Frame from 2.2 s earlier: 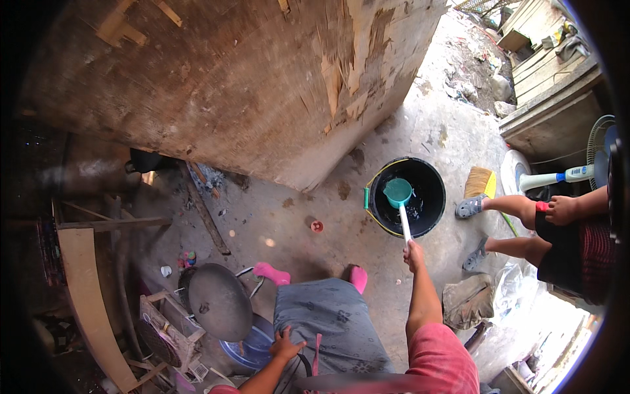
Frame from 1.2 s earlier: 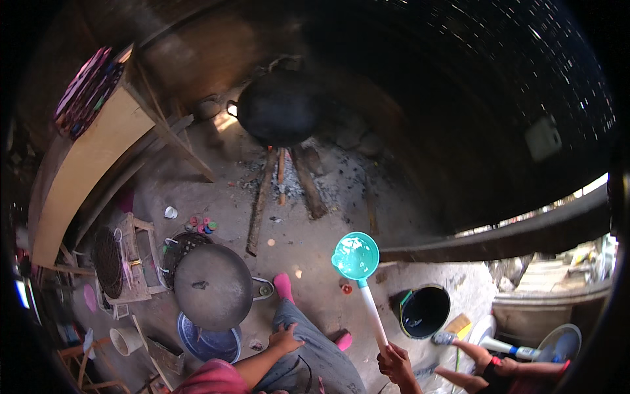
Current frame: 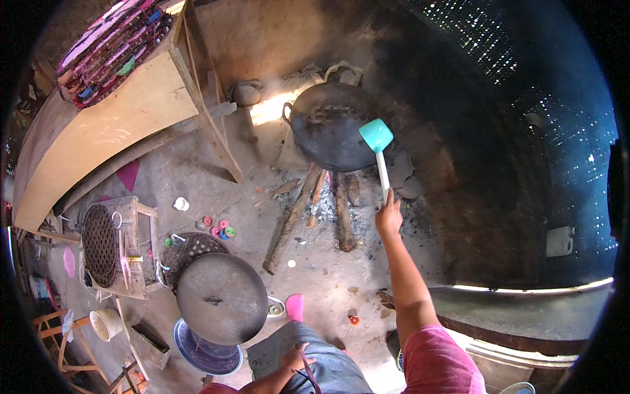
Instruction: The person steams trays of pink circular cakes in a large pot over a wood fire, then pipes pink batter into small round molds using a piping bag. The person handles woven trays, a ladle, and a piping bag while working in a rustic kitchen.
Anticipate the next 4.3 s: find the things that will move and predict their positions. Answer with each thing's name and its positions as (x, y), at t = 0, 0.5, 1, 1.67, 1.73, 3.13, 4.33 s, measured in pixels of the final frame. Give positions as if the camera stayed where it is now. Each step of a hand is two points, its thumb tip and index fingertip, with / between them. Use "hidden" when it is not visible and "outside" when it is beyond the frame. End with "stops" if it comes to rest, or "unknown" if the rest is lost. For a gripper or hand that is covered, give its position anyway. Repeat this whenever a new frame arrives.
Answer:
green ladle with white handle: (377, 144) (390, 345) (419, 366) hidden hidden hidden hidden
basket of stacked trays with pink cakes: (113, 51) (113, 51) (113, 51) (113, 51) (113, 51) (106, 36) (100, 16)
left hand: (315, 359)/(306, 343) (330, 361)/(317, 347) (318, 372)/(309, 367) (248, 365)/(246, 365) (243, 356)/(241, 356) (74, 45)/(73, 42) unknown
right hand: (383, 207)/(392, 191) (396, 376)/(392, 377) (422, 378)/(419, 376) (391, 328)/(389, 325) (389, 322)/(388, 319) (126, 3)/(131, 2) unknown

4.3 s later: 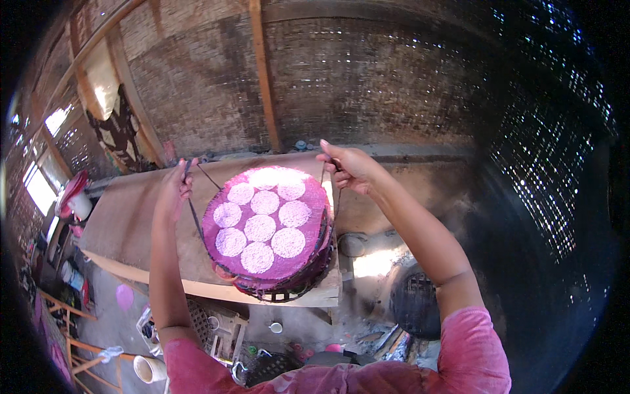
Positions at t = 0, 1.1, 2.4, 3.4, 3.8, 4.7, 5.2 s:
basket of stacked trays with pink cakes: (268, 229) (358, 272) (377, 288) (408, 269) (408, 269) (408, 269) hidden
large round metal pot lid: (273, 380) (273, 380) (273, 380) (273, 380) (262, 375) (350, 313) (393, 283)
left hand: (182, 159)/(196, 160) (301, 226)/(312, 222) (360, 319)/(367, 305) outside outside outside outside
right hand: (324, 140)/(321, 161) (400, 229)/(398, 243) (368, 293)/(377, 289) (235, 375)/(239, 375) (233, 374)/(237, 373) (348, 307)/(349, 316) (396, 268)/(400, 275)

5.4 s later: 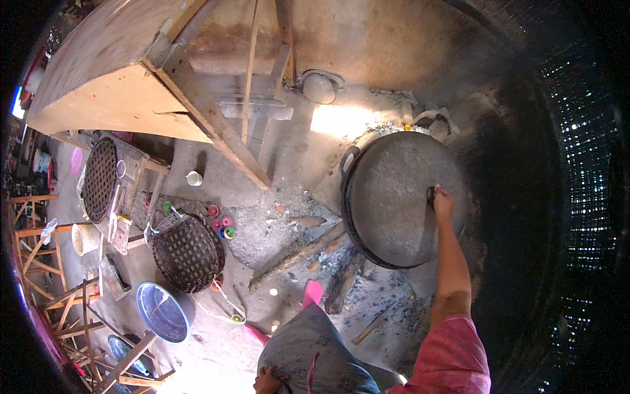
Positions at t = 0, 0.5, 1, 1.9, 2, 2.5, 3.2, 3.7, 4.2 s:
large round metal pot lid: (407, 199) (399, 201) (400, 202) (385, 209) stops
left hand: (288, 376)/(273, 365) (291, 376)/(277, 365) (295, 375)/(280, 366) (281, 376)/(270, 367) (276, 376)/(267, 368) outside outside/(170, 393) (154, 363)/(158, 362) (121, 323)/(126, 322)
right hand: (437, 185)/(437, 195) (430, 185)/(431, 197) (427, 188)/(429, 197) (307, 342)/(314, 327) (304, 343)/(312, 329) (252, 352)/(263, 345) (184, 324)/(192, 323) (181, 325)/(191, 324) (127, 293)/(132, 290)

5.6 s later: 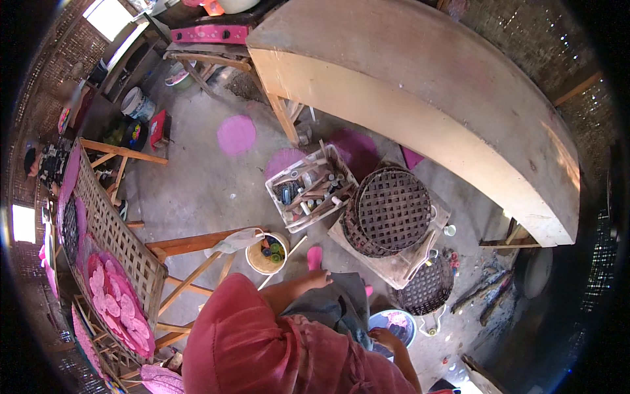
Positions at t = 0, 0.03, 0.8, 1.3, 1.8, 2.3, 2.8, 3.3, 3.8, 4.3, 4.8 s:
woven basket with white rope handles: (425, 286) (425, 286) (425, 286) (425, 286) (428, 287) (447, 290) (430, 226) (418, 216) (429, 243) (316, 179) (298, 187)
left hand: (332, 282)/(328, 274) (332, 281)/(328, 273) (348, 277)/(344, 273) (342, 256)/(343, 249) (349, 260)/(348, 253) (358, 263)/(356, 258) (364, 265)/(363, 260) (360, 261)/(362, 257) (374, 277)/(381, 255) (281, 222)/(283, 218) (273, 215)/(279, 213)
right hand: (368, 333)/(367, 333) (367, 332)/(367, 332) (375, 299)/(380, 298) (399, 294)/(396, 290) (412, 288)/(411, 285) (429, 305)/(428, 302) (414, 282)/(416, 279) (419, 276)/(415, 275) (411, 299)/(410, 294) (381, 274)/(387, 263) (390, 268)/(392, 262)

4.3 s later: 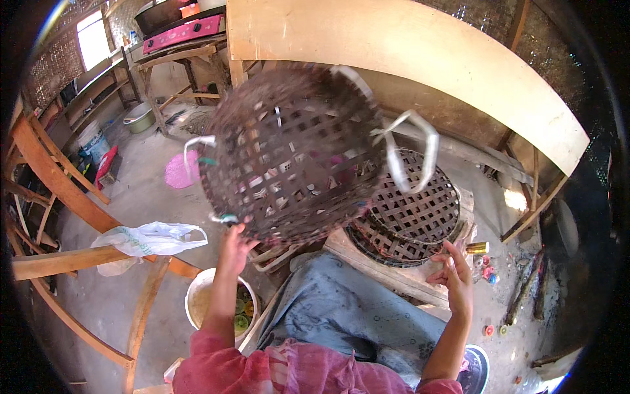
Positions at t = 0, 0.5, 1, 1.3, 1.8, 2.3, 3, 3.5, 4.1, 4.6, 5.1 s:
woven basket with white rope handles: (293, 156) (266, 208) stops
stack of flat woven bamboo trays: (408, 205) (408, 205) (413, 200) (403, 202) (399, 192) (404, 208) (416, 221) (412, 222) (415, 233) (400, 244) (400, 244)
wooden dough press with brass cylinder: (463, 246) (463, 246) (463, 246) (463, 246) (463, 246) (463, 246) (463, 246) (463, 246) (494, 239) (496, 232) (413, 240)
left hand: (241, 226)/(244, 221) (230, 245)/(240, 245) (313, 214)/(307, 198) (367, 186)/(352, 173) (371, 185)/(361, 182) (345, 183)/(341, 193) (348, 191)/(336, 201) (353, 202)/(332, 194) (356, 235)/(334, 223) (349, 238)/(338, 232) (304, 264)/(303, 247)
right hand: (449, 258)/(446, 242) (443, 267)/(440, 262) (426, 254)/(430, 248) (426, 249)/(421, 247) (429, 253)/(422, 248) (434, 259)/(427, 261) (430, 273)/(424, 281) (427, 274)/(421, 287) (460, 272)/(454, 276) (469, 281)/(473, 272) (415, 242)/(420, 233)

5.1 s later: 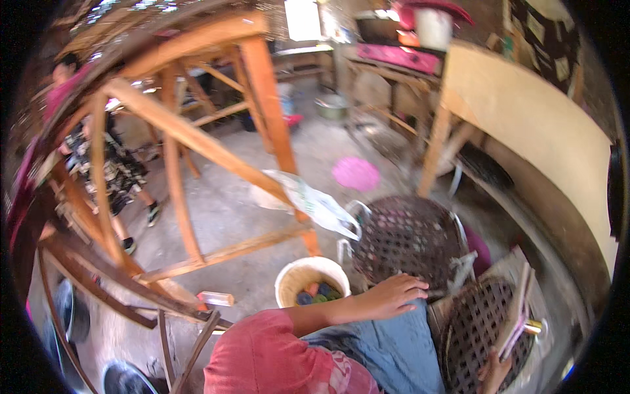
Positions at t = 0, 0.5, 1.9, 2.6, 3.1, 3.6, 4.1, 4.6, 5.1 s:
wooden dough press with brass cylinder: (518, 317) (535, 305) (514, 325) (511, 326) (501, 328) (504, 331) (500, 334) (503, 328) (540, 344)
left hand: (411, 306)/(422, 293) (55, 172)/(41, 141) unknown
right hand: (493, 348)/(500, 344) (487, 345)/(498, 341) (481, 352)/(485, 346) (481, 350)/(487, 346) (475, 350)/(475, 348) (475, 352)/(478, 347) (472, 355)/(475, 353) (472, 353)/(478, 350) (510, 354)/(509, 355)

